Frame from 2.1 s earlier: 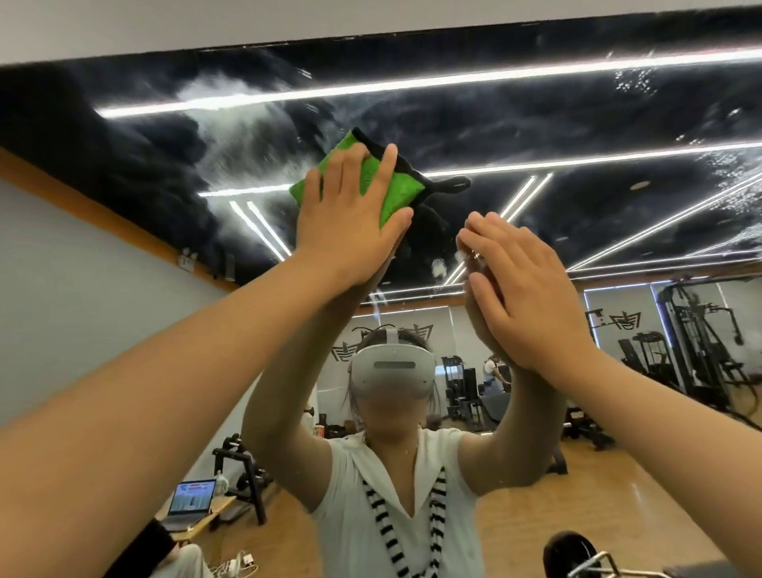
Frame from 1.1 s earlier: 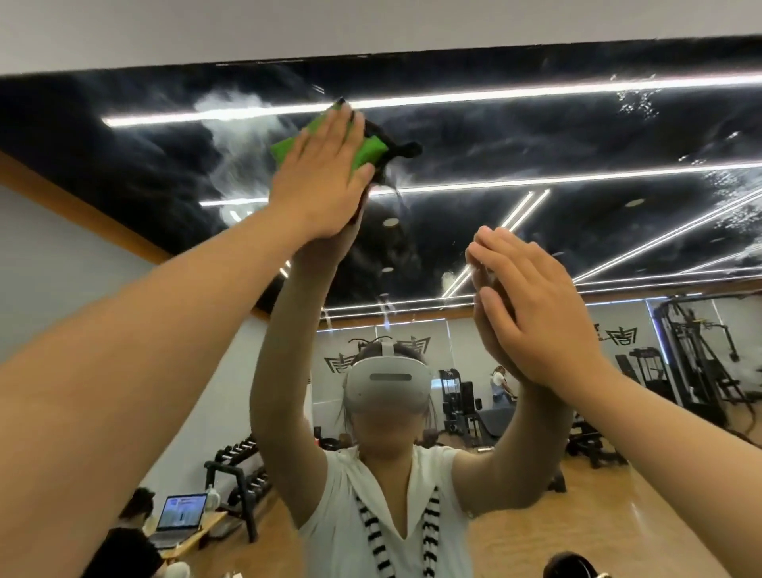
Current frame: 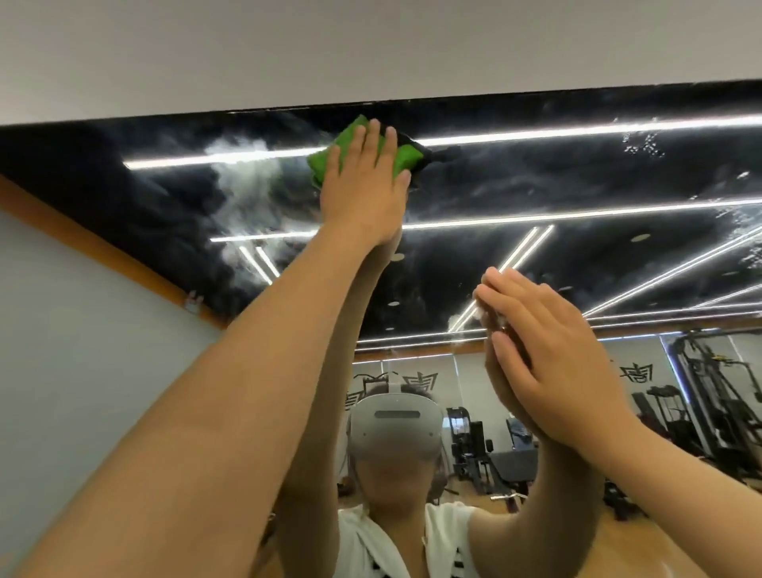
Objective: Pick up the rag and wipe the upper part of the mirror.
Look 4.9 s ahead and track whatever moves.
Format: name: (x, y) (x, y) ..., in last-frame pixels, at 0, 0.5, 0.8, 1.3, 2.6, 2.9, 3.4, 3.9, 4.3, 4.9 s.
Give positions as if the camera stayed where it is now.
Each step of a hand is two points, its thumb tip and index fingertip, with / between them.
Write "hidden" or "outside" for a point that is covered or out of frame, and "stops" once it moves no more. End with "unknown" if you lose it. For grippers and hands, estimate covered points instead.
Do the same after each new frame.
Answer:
green cleaning rag with black trim: (367, 155) (330, 119) (384, 125) (409, 133) (381, 252) (471, 329) (481, 313) (479, 325) (519, 386) (511, 312)
left hand: (396, 165)/(380, 121) (357, 128)/(342, 88) (416, 132)/(407, 93) (435, 145)/(431, 104) (415, 276)/(400, 219) (504, 381)/(505, 318) (509, 372)/(503, 310) (408, 370)/(402, 320) (409, 380)/(401, 321) (409, 382)/(400, 322)
right hand: (493, 331)/(478, 283) (493, 331)/(478, 282) (492, 334)/(477, 283) (495, 330)/(478, 285) (512, 322)/(502, 279) (558, 312)/(529, 284) (474, 338)/(454, 311) (428, 353)/(435, 290) (495, 414)/(459, 369) (477, 320)/(456, 280)

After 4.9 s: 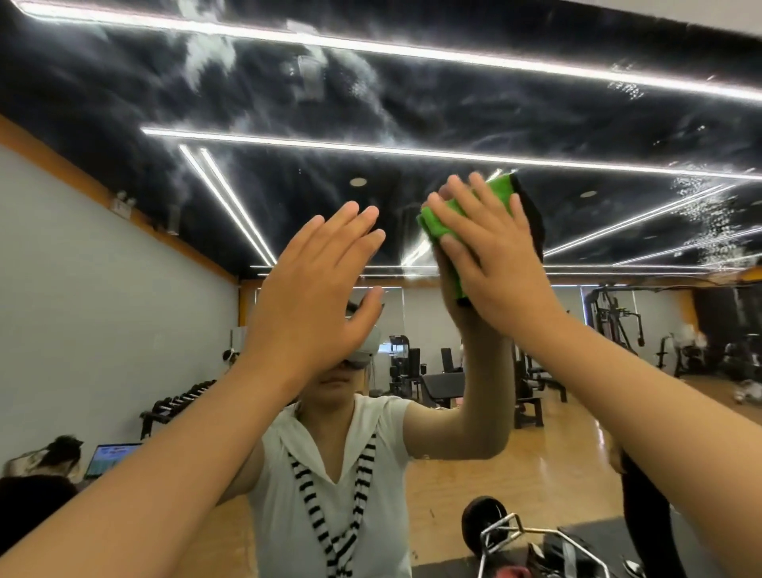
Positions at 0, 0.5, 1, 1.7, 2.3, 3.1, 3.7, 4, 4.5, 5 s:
green cleaning rag with black trim: (482, 226) (468, 236) (463, 237) (449, 258) (447, 261) (487, 223) (470, 232) (480, 224) (523, 258) (463, 219)
right hand: (449, 231)/(434, 191) (433, 233)/(451, 211) (438, 208)/(453, 216) (408, 248)/(427, 253) (402, 246)/(420, 252) (466, 178)/(482, 186) (438, 191)/(454, 199) (445, 219)/(463, 195) (482, 284)/(497, 225) (444, 244)/(428, 197)

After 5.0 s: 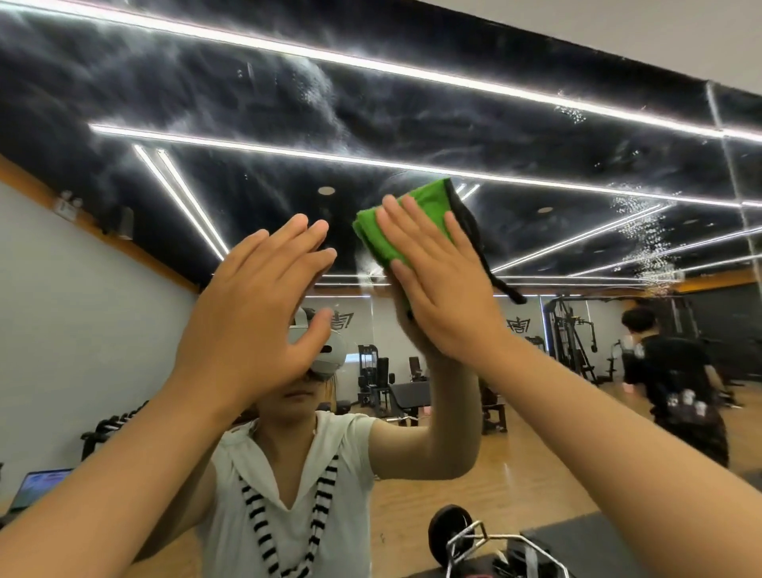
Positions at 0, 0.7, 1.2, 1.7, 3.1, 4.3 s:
green cleaning rag with black trim: (417, 231) (434, 267) (480, 259) (456, 250) (509, 253) (511, 124)
left hand: (332, 304)/(331, 248) (331, 304)/(330, 246) (330, 306)/(329, 246) (332, 305)/(331, 247) (426, 298)/(412, 244) (435, 299)/(412, 236)
right hand: (397, 255)/(383, 207) (409, 297)/(391, 252) (462, 268)/(448, 226) (429, 259)/(417, 217) (488, 277)/(472, 235) (481, 123)/(488, 79)

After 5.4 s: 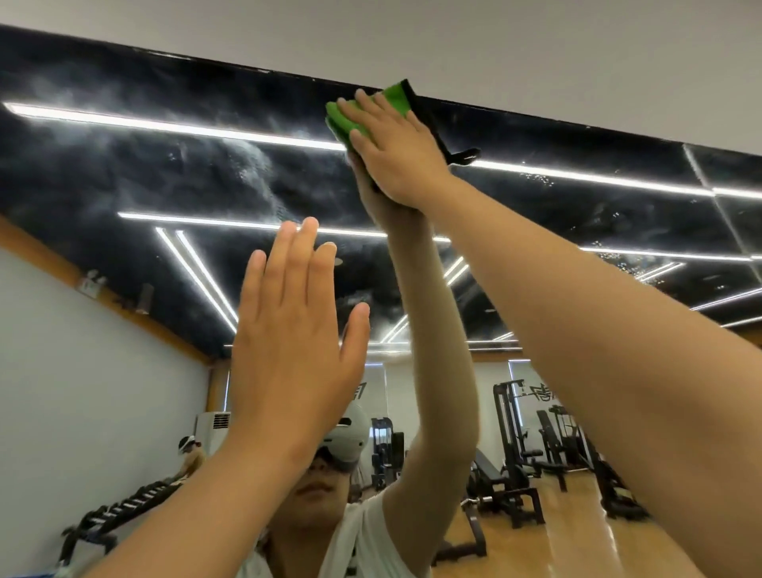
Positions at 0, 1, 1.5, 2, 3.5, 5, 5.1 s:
green cleaning rag with black trim: (381, 122) (528, 142) (547, 147) (550, 173) (627, 367) (674, 295) (672, 287)
left hand: (355, 302)/(318, 246) (495, 342)/(467, 283) (498, 350)/(461, 290) (507, 353)/(466, 293) (513, 417)/(468, 356) (608, 416)/(568, 355) (607, 416)/(567, 355)
right hand: (355, 127)/(342, 95) (509, 142)/(499, 113) (526, 141)/(519, 113) (522, 167)/(516, 136) (606, 388)/(580, 337) (664, 312)/(642, 267) (652, 297)/(625, 255)

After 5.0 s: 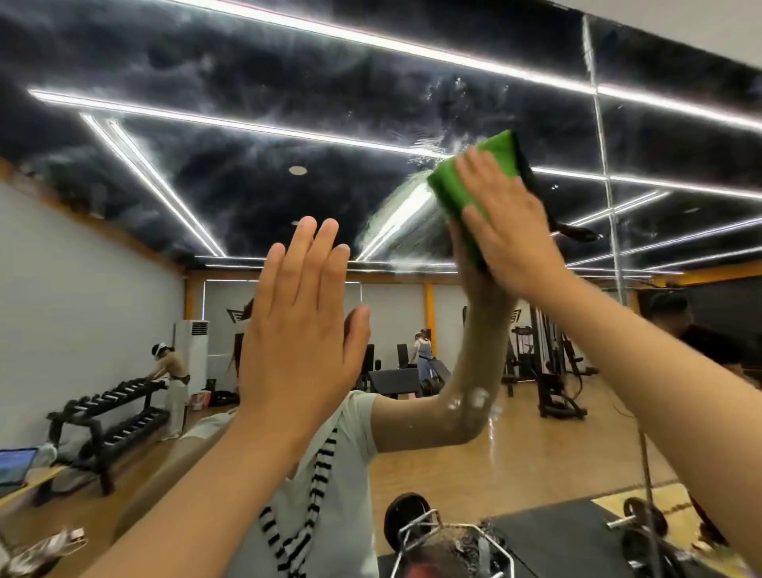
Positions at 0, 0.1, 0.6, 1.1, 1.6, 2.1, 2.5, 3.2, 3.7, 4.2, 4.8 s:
green cleaning rag with black trim: (483, 185) (483, 175) (420, 158) (431, 131) (482, 88) (455, 33) outside (533, 18) (530, 27) (459, 108) (515, 209)
left hand: (358, 298)/(332, 236) (357, 298)/(332, 237) (357, 296)/(331, 237) (357, 297)/(331, 233) (362, 255)/(330, 189) (357, 207)/(318, 153) (359, 207)/(314, 150) (361, 208)/(315, 156) (360, 212)/(317, 155) (362, 214)/(316, 156) (355, 264)/(328, 212)
right hand: (467, 202)/(462, 152) (454, 184)/(449, 137) (394, 180)/(372, 134) (411, 159)/(391, 119) (461, 94)/(470, 43) (427, 26)/outside outside (513, 4)/outside (504, 9)/outside (439, 126)/(418, 80) (495, 225)/(489, 181)

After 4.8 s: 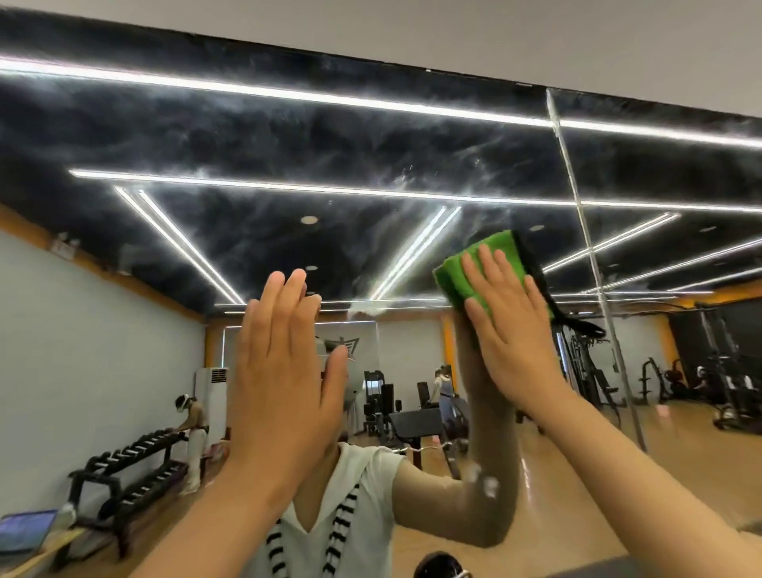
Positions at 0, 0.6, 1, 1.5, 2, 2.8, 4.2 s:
green cleaning rag with black trim: (492, 278) (428, 345) (485, 306) (393, 185) (429, 182) (496, 202) (507, 221)
left hand: (338, 344)/(311, 296) (333, 389)/(304, 329) (420, 312)/(382, 258) (362, 290)/(325, 240) (362, 293)/(328, 247) (469, 333)/(446, 280) (460, 315)/(424, 271)
right hand: (473, 294)/(466, 251) (399, 382)/(388, 331) (459, 343)/(444, 295) (366, 190)/(359, 150) (404, 193)/(395, 155) (471, 206)/(461, 170) (483, 229)/(473, 192)

